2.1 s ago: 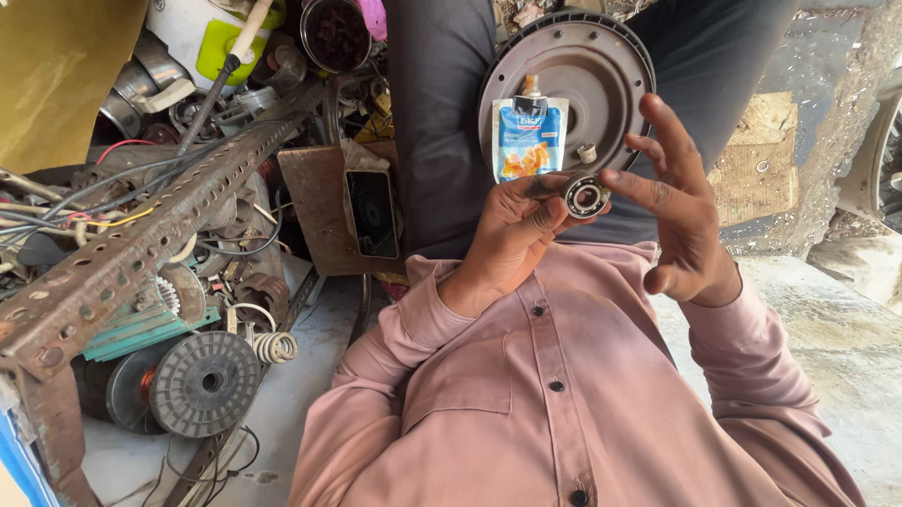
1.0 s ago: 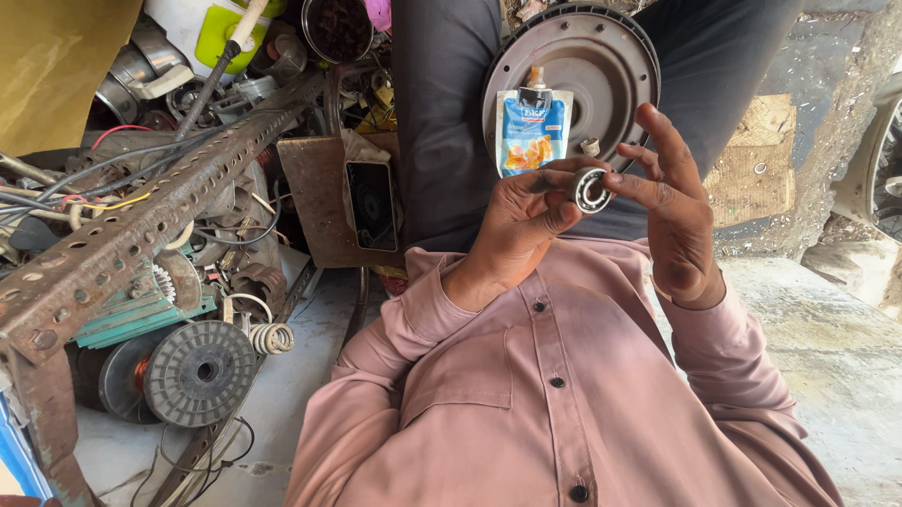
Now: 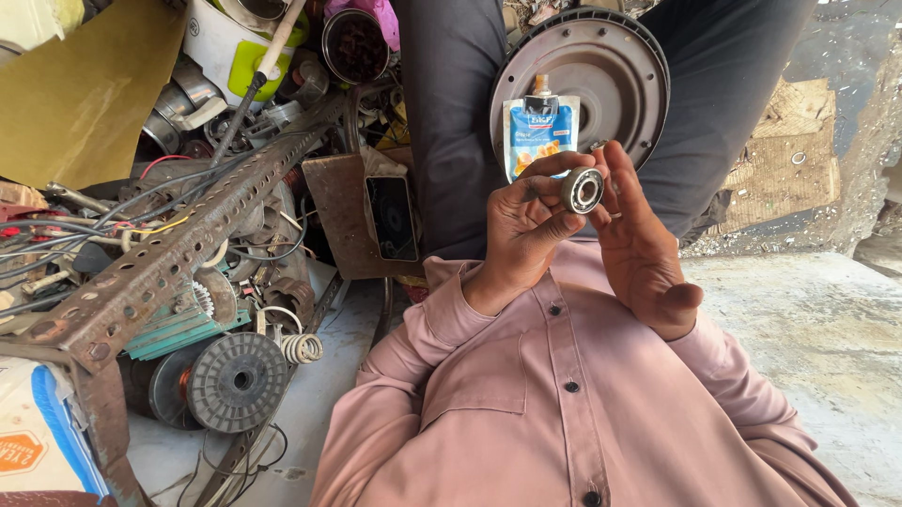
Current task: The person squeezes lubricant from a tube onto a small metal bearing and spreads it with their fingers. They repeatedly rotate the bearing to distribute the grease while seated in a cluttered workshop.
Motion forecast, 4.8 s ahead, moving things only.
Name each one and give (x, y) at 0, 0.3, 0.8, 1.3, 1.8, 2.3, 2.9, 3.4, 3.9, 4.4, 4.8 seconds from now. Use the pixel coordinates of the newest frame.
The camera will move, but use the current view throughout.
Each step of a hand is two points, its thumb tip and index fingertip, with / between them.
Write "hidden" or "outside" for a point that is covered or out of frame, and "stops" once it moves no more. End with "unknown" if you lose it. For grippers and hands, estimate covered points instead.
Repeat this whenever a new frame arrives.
small metal ball bearing: (584, 190) (584, 190) (583, 191) (578, 192) (592, 194) (618, 178) (614, 104) (618, 106) stops
blue and white grease pouch: (541, 138) (541, 138) (541, 138) (541, 138) (541, 138) (541, 138) (550, 166) (551, 167) (554, 195) (571, 215) (572, 216)
left hand: (578, 219)/(582, 189) (579, 217)/(580, 190) (582, 217)/(581, 193) (570, 222)/(571, 198) (581, 224)/(584, 195) (592, 217)/(573, 177) (537, 166)/(501, 117) (537, 167)/(512, 113) (545, 175)/(548, 161) (570, 198)/(567, 187) (567, 200)/(564, 189)
right hand: (712, 299)/(617, 169) (684, 296)/(606, 173) (599, 305)/(604, 178) (632, 297)/(611, 179) (780, 247)/(650, 175) (607, 205)/(663, 130) (600, 128)/(604, 76) (564, 126)/(554, 83) (589, 158)/(617, 104) (577, 201)/(604, 153) (578, 200)/(609, 153)

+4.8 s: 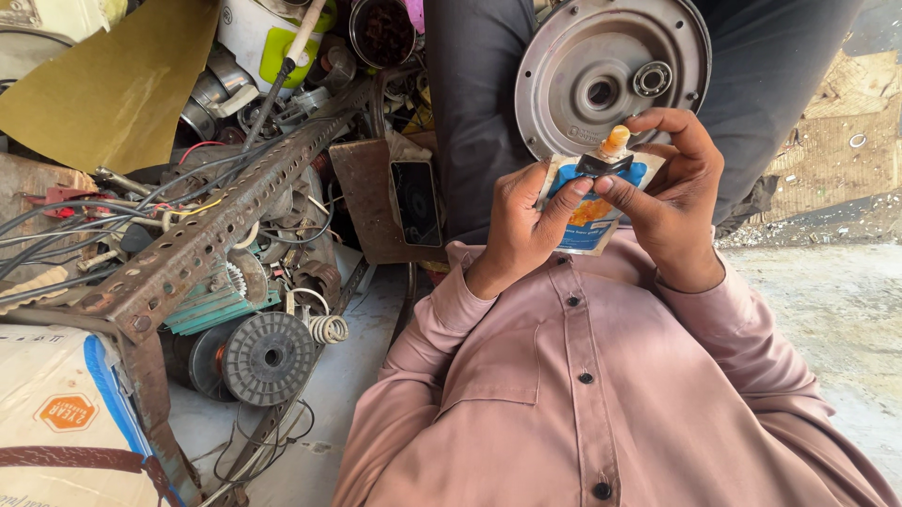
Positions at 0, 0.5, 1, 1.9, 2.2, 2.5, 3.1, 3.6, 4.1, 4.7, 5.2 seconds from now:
right hand: (598, 181)/(632, 131) (597, 179)/(636, 124) (597, 171)/(629, 99) (598, 169)/(611, 112) (595, 168)/(608, 119) (596, 168)/(607, 116) (670, 179)/(671, 72) (657, 240)/(679, 103) (703, 242)/(709, 75) (623, 266)/(665, 150) (662, 260)/(700, 108)

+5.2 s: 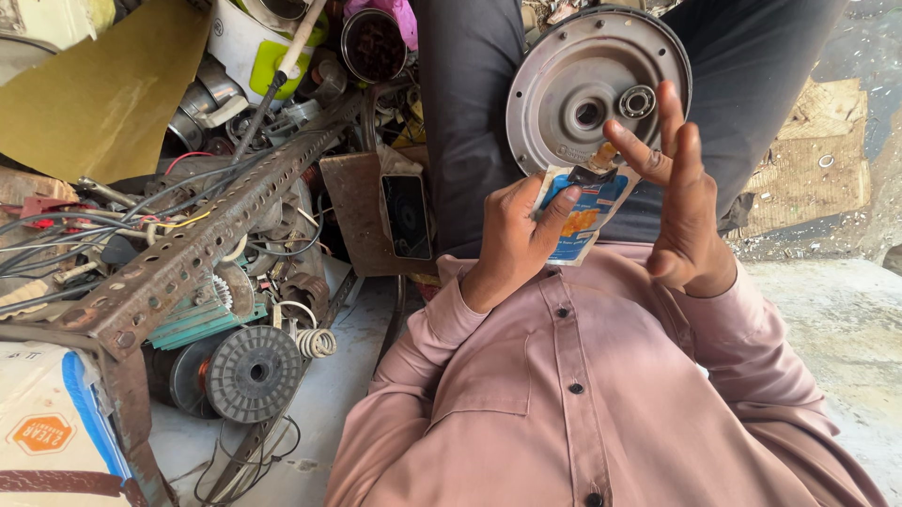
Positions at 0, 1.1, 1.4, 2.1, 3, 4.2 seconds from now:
small metal ball bearing: (637, 103) (637, 103) (637, 103) (637, 103) (624, 185) (609, 198)
blue and white grease pouch: (582, 211) (576, 208) (581, 211) (573, 203) (552, 132) (552, 132)
left hand: (578, 188)/(572, 179) (570, 184)/(566, 176) (576, 186)/(567, 178) (566, 180)/(561, 175) (584, 175)/(583, 135) (590, 193)/(592, 169)
right hand: (656, 266)/(692, 120) (707, 252)/(723, 101) (742, 239)/(709, 92) (642, 162)/(713, 86) (612, 208)/(709, 89) (664, 289)/(630, 159)

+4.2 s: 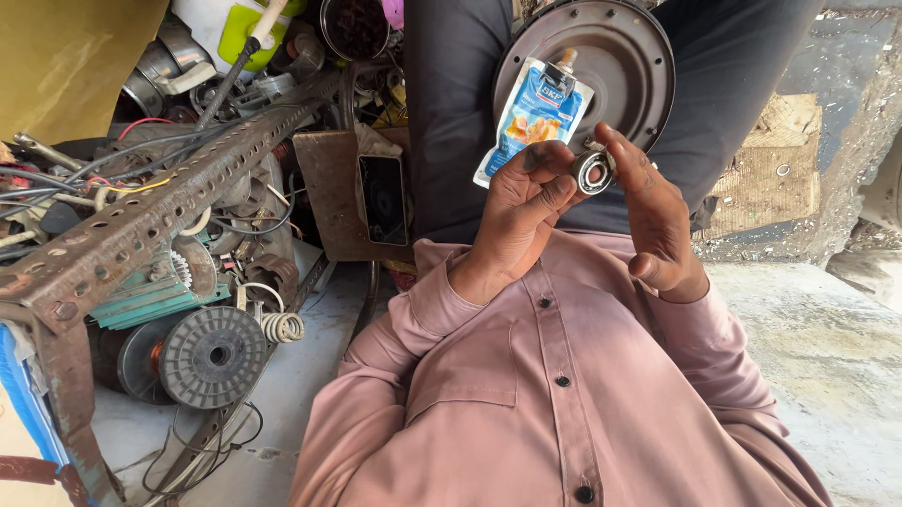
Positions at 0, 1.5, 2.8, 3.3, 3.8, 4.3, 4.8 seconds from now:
right hand: (639, 271)/(609, 145) (656, 267)/(602, 175) (700, 252)/(620, 164) (786, 219)/(634, 168) (704, 244)/(614, 151) (682, 258)/(628, 145) (661, 282)/(606, 180)

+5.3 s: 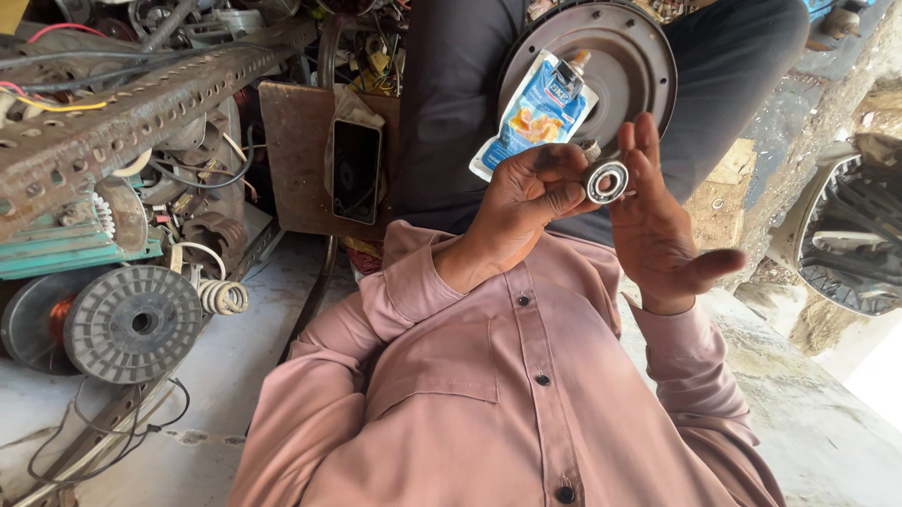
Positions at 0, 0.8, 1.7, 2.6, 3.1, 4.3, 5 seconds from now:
left hand: (579, 191)/(584, 170) (576, 188)/(587, 164) (585, 206)/(575, 179) (577, 192)/(567, 173) (578, 197)/(566, 179) (577, 199)/(570, 186) (586, 207)/(592, 172)
right hand: (757, 258)/(638, 159) (759, 267)/(694, 151) (608, 297)/(634, 166) (587, 306)/(589, 188) (602, 307)/(606, 186) (602, 285)/(611, 179) (594, 274)/(632, 199)

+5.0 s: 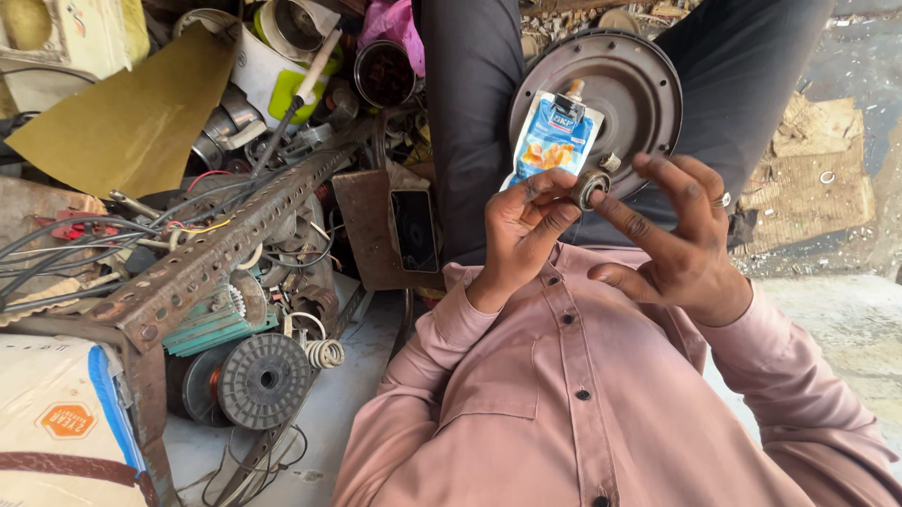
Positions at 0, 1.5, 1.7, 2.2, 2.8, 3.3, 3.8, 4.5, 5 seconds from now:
small metal ball bearing: (592, 189) (613, 212) (599, 213) (615, 203) (623, 205) (608, 217) (602, 226) (628, 227) (623, 213)
left hand: (575, 209)/(572, 177) (594, 225)/(573, 151) (573, 225)/(556, 151) (601, 232)/(580, 143) (581, 237)/(578, 135) (601, 219)/(616, 221) (620, 250)/(619, 209) (594, 220)/(627, 208) (589, 220)/(622, 191)
right hand: (582, 270)/(600, 194) (591, 292)/(606, 198) (587, 292)/(597, 205) (600, 290)/(613, 198) (606, 288)/(624, 197) (608, 287)/(608, 215) (632, 279)/(606, 229) (630, 300)/(645, 217) (611, 309)/(610, 220)

